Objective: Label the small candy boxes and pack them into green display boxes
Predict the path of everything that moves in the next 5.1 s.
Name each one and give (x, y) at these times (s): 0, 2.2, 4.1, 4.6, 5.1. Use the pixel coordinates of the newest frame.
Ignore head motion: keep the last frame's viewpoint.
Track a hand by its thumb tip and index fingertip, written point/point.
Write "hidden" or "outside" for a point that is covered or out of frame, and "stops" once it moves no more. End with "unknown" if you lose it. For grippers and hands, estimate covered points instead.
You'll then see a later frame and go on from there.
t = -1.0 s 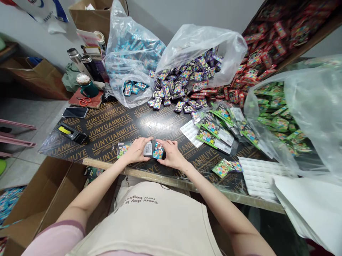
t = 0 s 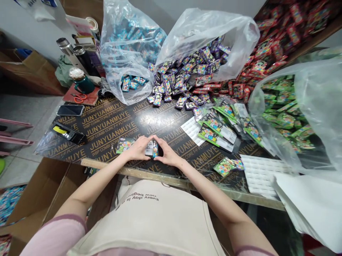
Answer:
clear bag of blue candy boxes: (130, 53) (154, 23) (142, 26) (133, 38) (133, 38)
left hand: (149, 157)/(154, 135) outside (117, 39)/(118, 45) (141, 91)/(136, 83) (155, 162)/(155, 137)
right hand: (153, 158)/(155, 136) (126, 96)/(120, 84) (152, 56)/(154, 49) (157, 89)/(160, 76) (158, 116)/(160, 107)

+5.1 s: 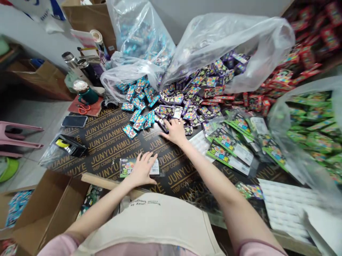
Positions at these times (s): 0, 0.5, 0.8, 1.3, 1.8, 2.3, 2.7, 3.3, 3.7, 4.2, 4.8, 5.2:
green printed display pouch: (139, 168) (136, 172) (135, 174) (137, 180) (136, 180) (144, 178) (148, 173) (149, 169) (149, 174) (149, 180) (150, 173) (153, 173)
purple candy box: (163, 126) (175, 162) (175, 165) (175, 179) (172, 173) (167, 176) hidden hidden hidden hidden hidden hidden
red candy box: hidden hidden hidden hidden hidden hidden hidden (214, 103) (187, 152) (178, 177) (173, 176) hidden
red candy box: hidden hidden hidden hidden hidden hidden hidden hidden (178, 137) (177, 150) stops
left hand: (157, 184)/(158, 155) (154, 181)/(153, 159) (151, 181)/(152, 159) (174, 179)/(175, 177) (161, 182)/(155, 157) (156, 183)/(159, 156) (160, 178)/(163, 154) (163, 180)/(166, 159) (172, 162)/(168, 150) (176, 166)/(173, 165) (156, 182)/(160, 156) (161, 179)/(163, 156)
right hand: (161, 131)/(164, 120) (173, 175)/(176, 154) (178, 173)/(174, 153) (173, 200)/(179, 160) (172, 181)/(174, 164) (166, 187)/(167, 161) (183, 151)/(183, 139) (216, 104)/(217, 103) (187, 147)/(183, 143) (182, 188)/(180, 162) (171, 187)/(173, 162) (204, 159)/(208, 147)

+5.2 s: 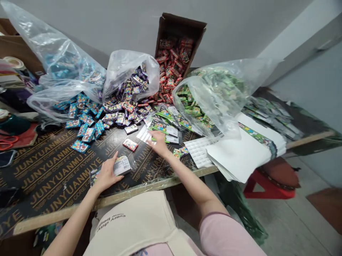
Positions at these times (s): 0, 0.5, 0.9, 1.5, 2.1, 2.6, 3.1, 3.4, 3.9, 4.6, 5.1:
green printed display pouch: (111, 171) (112, 171) (109, 173) (109, 173) (110, 171) (123, 167) (127, 171) (127, 172) (129, 173) (131, 173) (126, 167)
green candy box: hidden (179, 111) (133, 154) (121, 161) (134, 161) hidden hidden hidden hidden hidden hidden
left hand: (122, 174)/(117, 152) (126, 173)/(124, 155) (135, 155)/(132, 157) (120, 157)/(118, 157) (118, 180)/(116, 155) (119, 158)/(119, 154) (121, 153)/(122, 150) (124, 155)/(124, 154) (127, 158)/(127, 157) (127, 160)/(126, 162) (123, 149)/(121, 149)
right hand: (146, 140)/(146, 132) (183, 111)/(181, 108) (134, 150)/(131, 140) (125, 171)/(127, 156) (136, 168)/(132, 153) (133, 144)/(134, 139) (135, 148)/(136, 142) (136, 149)/(134, 150) (135, 152)/(135, 154) (140, 151)/(135, 150) (154, 146)/(154, 148)

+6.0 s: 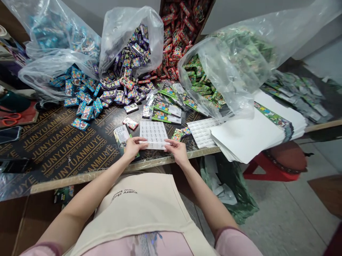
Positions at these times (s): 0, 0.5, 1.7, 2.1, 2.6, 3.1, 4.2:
green printed display pouch: (125, 141) (125, 141) (125, 141) (125, 141) (125, 141) (127, 144) (122, 148)
white label sheet: (153, 135) (161, 157) (160, 147) (159, 148) stops
left hand: (150, 144)/(146, 141) (150, 142)/(146, 144) (150, 134)/(148, 134) (150, 135)/(148, 134) (149, 134)/(150, 128) (119, 130)/(117, 129) (131, 133)/(126, 135)
right hand: (163, 144)/(163, 140) (172, 139)/(170, 141) (152, 132)/(151, 134) (153, 131)/(151, 124) (153, 134)/(148, 126) (152, 127)/(154, 115) (125, 131)/(125, 112)

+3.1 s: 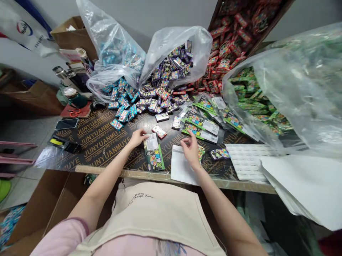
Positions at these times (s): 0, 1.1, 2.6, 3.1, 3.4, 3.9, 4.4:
green printed display pouch: (153, 152) (151, 157) (135, 158) (134, 158) (134, 157) (129, 154) (88, 126)
left hand: (148, 137)/(146, 135) (160, 143)/(156, 144) (146, 141)/(147, 144) (146, 142)/(146, 141) (146, 143)/(146, 141) (144, 148)/(144, 144) (101, 132)/(105, 126)
right hand: (182, 140)/(187, 129) (155, 140)/(158, 122) (154, 131)/(155, 129) (140, 139)/(149, 140) (140, 139)/(150, 139) (148, 125)/(150, 125) (141, 133)/(141, 127)

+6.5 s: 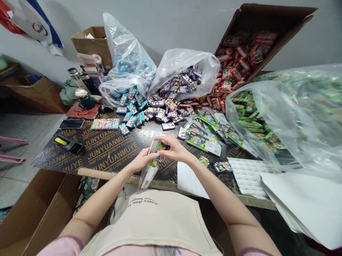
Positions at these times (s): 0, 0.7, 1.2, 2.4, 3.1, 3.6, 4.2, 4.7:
green printed display pouch: (152, 164) (152, 154) (163, 157) (162, 162) (160, 162) (160, 162) (127, 156) (127, 161)
blue candy box: hidden hidden hidden hidden hidden hidden (131, 123) (131, 137)
left hand: (159, 154)/(162, 153) (150, 143)/(144, 151) (160, 155)/(162, 150) (160, 159)/(160, 153) (160, 154)/(160, 152) (157, 154)/(159, 155) (111, 150)/(110, 150) (127, 147)/(120, 137)
right hand: (156, 153)/(153, 142) (154, 157)/(152, 150) (165, 145)/(167, 141) (168, 146)/(170, 144) (168, 151)/(168, 148) (166, 154)/(164, 150) (132, 137)/(129, 124) (131, 137)/(126, 130)

